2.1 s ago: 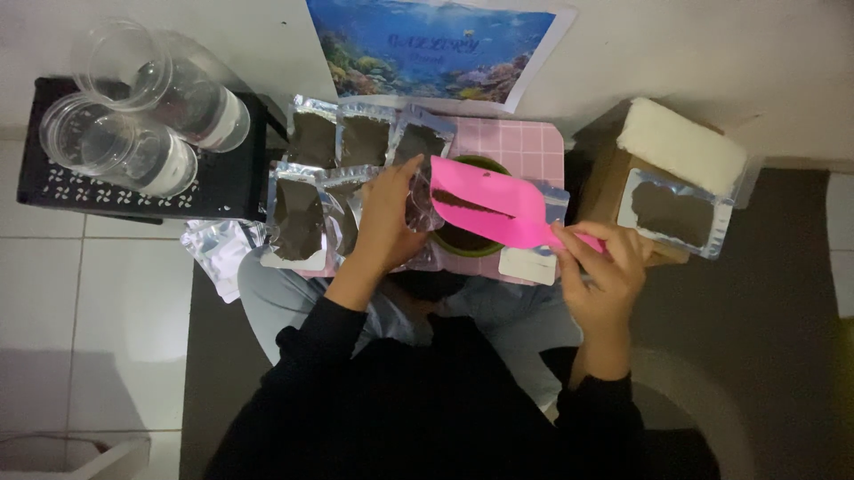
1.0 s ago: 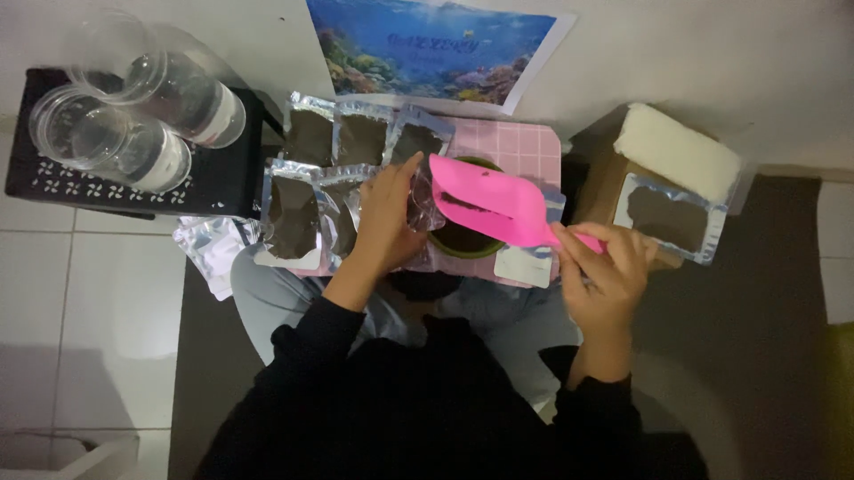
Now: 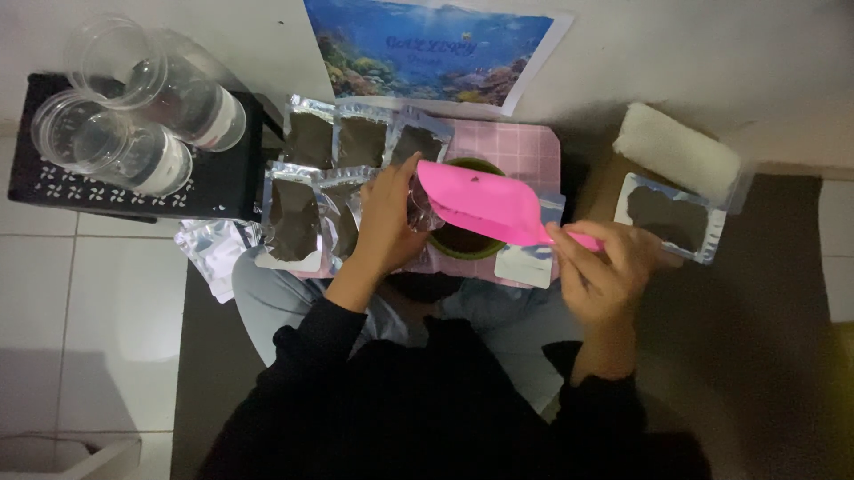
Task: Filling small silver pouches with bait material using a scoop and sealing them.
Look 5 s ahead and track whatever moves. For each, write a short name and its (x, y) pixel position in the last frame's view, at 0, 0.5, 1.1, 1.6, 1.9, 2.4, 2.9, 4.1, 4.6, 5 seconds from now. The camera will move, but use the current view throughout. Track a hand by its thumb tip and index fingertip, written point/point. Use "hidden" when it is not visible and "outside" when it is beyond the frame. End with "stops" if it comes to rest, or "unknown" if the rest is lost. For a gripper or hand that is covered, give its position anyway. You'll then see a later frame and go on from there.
pink plastic scoop: (488, 204) (490, 199) (487, 200) (485, 201) (484, 201) (484, 195) (531, 198) (489, 221) (486, 216) (472, 207)
silver bait pouch: (422, 207) (424, 204) (424, 209) (423, 212) (424, 212) (427, 206) (405, 200) (394, 212) stops
left hand: (435, 221)/(420, 154) (432, 221)/(420, 154) (432, 224)/(420, 155) (430, 227)/(418, 154) (432, 229)/(421, 155) (441, 216)/(418, 153) (424, 212)/(389, 150) (414, 222)/(384, 175) (414, 223)/(386, 176) (422, 223)/(381, 176)
right hand: (560, 239)/(549, 233) (555, 232)/(544, 230) (558, 234)/(540, 230) (558, 229)/(537, 227) (561, 231)/(539, 228) (558, 225)/(542, 222) (585, 242)/(594, 214) (527, 252)/(534, 233) (519, 252)/(531, 237) (506, 246)/(513, 230)

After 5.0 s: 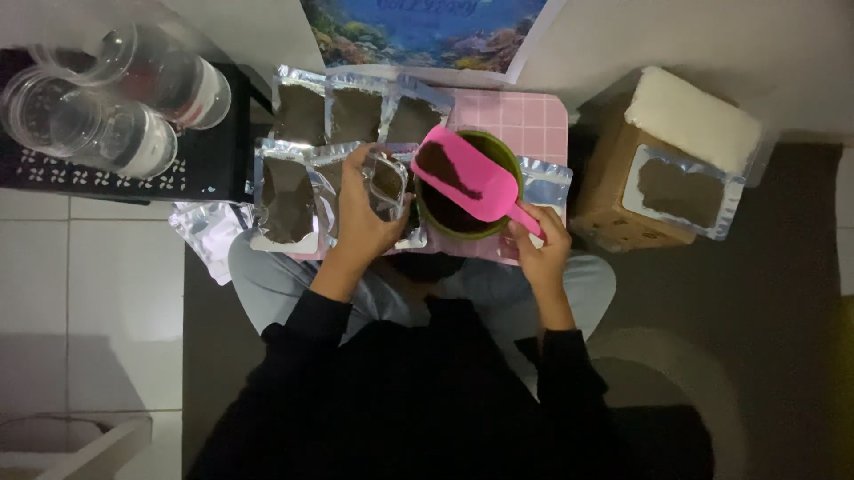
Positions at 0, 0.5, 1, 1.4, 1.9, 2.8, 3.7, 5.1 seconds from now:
pink plastic scoop: (472, 179) (472, 179) (476, 178) (491, 173) stops
silver bait pouch: (387, 181) (387, 181) (387, 183) (394, 182) (415, 182) (419, 178) stops
left hand: (417, 198)/(373, 147) (412, 199)/(370, 149) (415, 203)/(376, 153) (420, 201)/(388, 149) (433, 194)/(414, 131) (441, 192)/(419, 128) stops
right hand: (508, 221)/(515, 203) (507, 221)/(517, 203) (511, 220)/(521, 203) (533, 223)/(546, 205) (556, 222)/(566, 206) (567, 218)/(568, 210) (571, 214)/(568, 207) (573, 214)/(563, 207)

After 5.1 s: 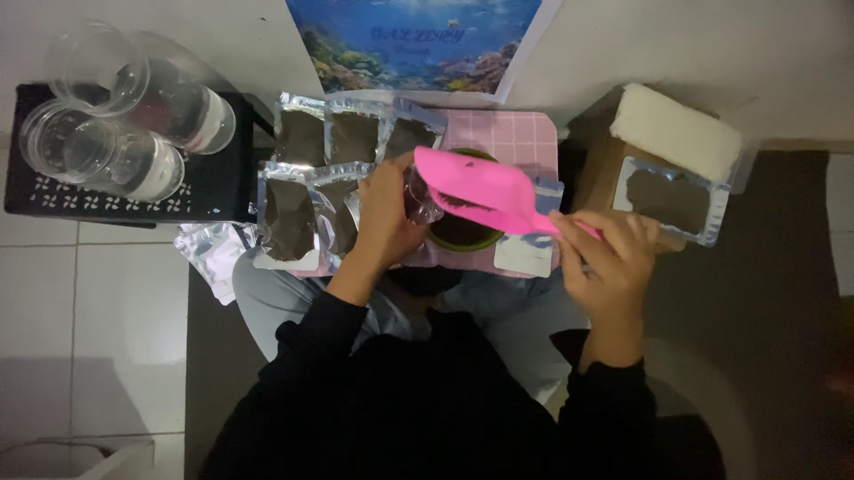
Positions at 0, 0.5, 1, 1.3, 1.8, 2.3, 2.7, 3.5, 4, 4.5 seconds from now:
pink plastic scoop: (486, 192) (483, 194) (482, 190) (485, 188) (482, 194) (494, 185) (519, 204) (484, 210) (496, 205) (480, 201)
silver bait pouch: (422, 199) (424, 202) (427, 204) (429, 203) (430, 209) (427, 194) (390, 200) stops
left hand: (439, 210)/(419, 150) (437, 211)/(418, 155) (441, 211)/(417, 155) (444, 212)/(421, 159) (447, 212)/(423, 167) (444, 211)/(417, 158) (412, 210)/(372, 160) (409, 219)/(378, 176) (411, 215)/(374, 168) (417, 214)/(379, 166)
right hand: (561, 227)/(550, 220) (559, 226)/(547, 226) (563, 216)/(548, 221) (563, 213)/(551, 219) (566, 214)/(548, 223) (567, 218)/(562, 208) (570, 231)/(571, 214) (518, 239)/(520, 220) (536, 245)/(541, 226) (514, 242)/(521, 224)

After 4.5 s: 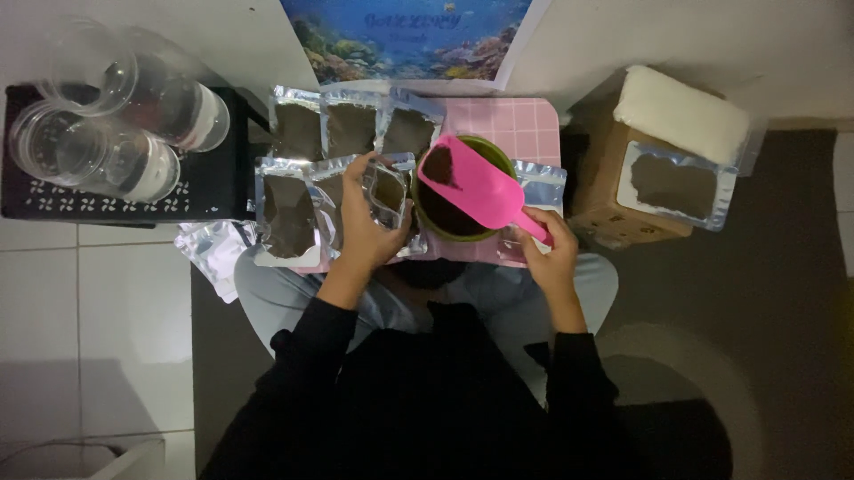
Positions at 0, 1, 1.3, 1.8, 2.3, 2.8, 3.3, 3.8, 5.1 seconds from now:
pink plastic scoop: (478, 187) (472, 180) (473, 181) (480, 176) (494, 176) (477, 191) (473, 188) (481, 183) (480, 193)
silver bait pouch: (387, 193) (384, 193) (379, 192) (384, 188) (407, 187) (411, 189) (415, 187) (422, 186) (386, 188)
left hand: (411, 203)/(370, 154) (411, 203)/(367, 155) (407, 202)/(362, 154) (410, 199)/(371, 149) (422, 203)/(401, 147) (427, 202)/(407, 142) (437, 195)/(414, 141) (439, 197)/(417, 141) (431, 194)/(366, 152)
right hand: (513, 229)/(521, 210) (509, 222)/(516, 205) (512, 221)/(517, 204) (523, 220)/(533, 201) (550, 220)/(563, 201) (558, 215)/(556, 205) (568, 210)/(558, 203) (575, 209)/(567, 202) (529, 209)/(528, 179)

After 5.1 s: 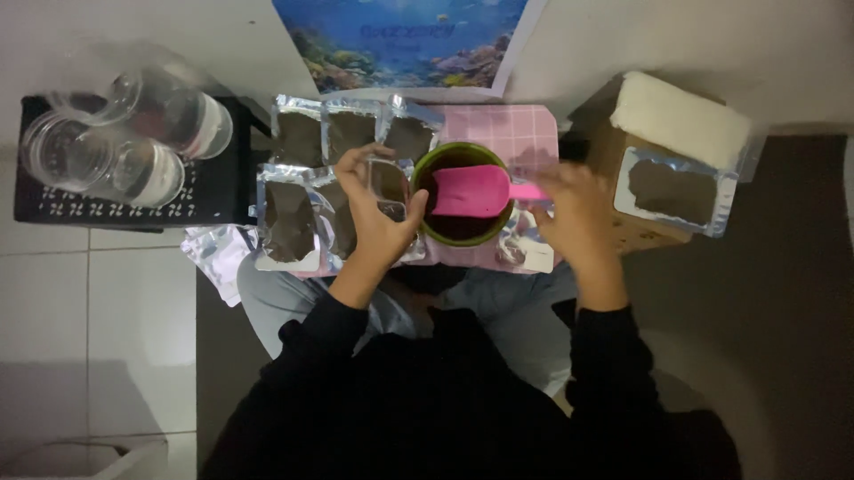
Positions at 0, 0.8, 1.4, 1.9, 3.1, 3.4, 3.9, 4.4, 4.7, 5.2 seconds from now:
silver bait pouch: (390, 189) (421, 192) (431, 205) (440, 206) (432, 233) (428, 242) (419, 256) (355, 249) (331, 193) (314, 135)
left hand: (433, 194)/(370, 154) (384, 173)/(390, 201) (398, 186)/(408, 199) (402, 198)/(420, 207) (433, 202)/(431, 187) (428, 211)/(406, 189) (402, 225)/(387, 214) (317, 214)/(303, 205) (311, 203)/(292, 188) (299, 161)/(292, 149)
right hand: (530, 209)/(529, 180) (450, 207)/(435, 222) (462, 187)/(477, 215) (471, 186)/(464, 208) (435, 205)/(446, 191) (435, 218)/(446, 209) (439, 234)/(448, 242) (373, 279)/(379, 246) (351, 236)/(359, 212) (350, 225)/(356, 188)

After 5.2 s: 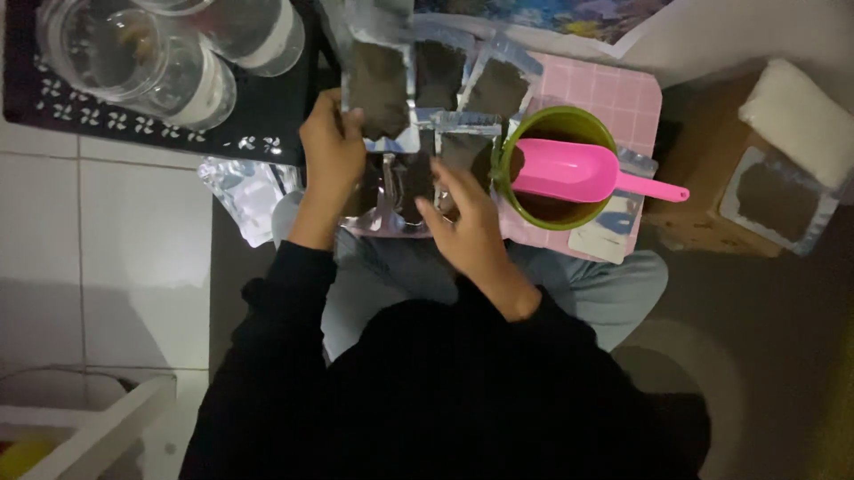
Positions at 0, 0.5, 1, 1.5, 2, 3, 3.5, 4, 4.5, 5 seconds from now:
silver bait pouch: (467, 155) (467, 155) (467, 155) (477, 180) (484, 180) (611, 187) (614, 176) (632, 203) (559, 203) (449, 131)
left hand: (357, 113)/(350, 97) (433, 194)/(429, 177) (444, 183)/(430, 175) (435, 187)/(431, 174) (434, 181)/(430, 168) (530, 143)/(520, 150) (530, 139)/(519, 125) (519, 162)/(515, 150) (474, 186)/(477, 168) (404, 129)/(405, 114)
right hand: (416, 203)/(431, 161) (471, 247)/(491, 205) (463, 242)/(482, 207) (472, 243)/(482, 211) (476, 251)/(486, 215) (515, 261)/(509, 220) (564, 231)/(565, 190) (540, 232)/(562, 146) (586, 194)/(597, 149) (461, 182)/(461, 162)

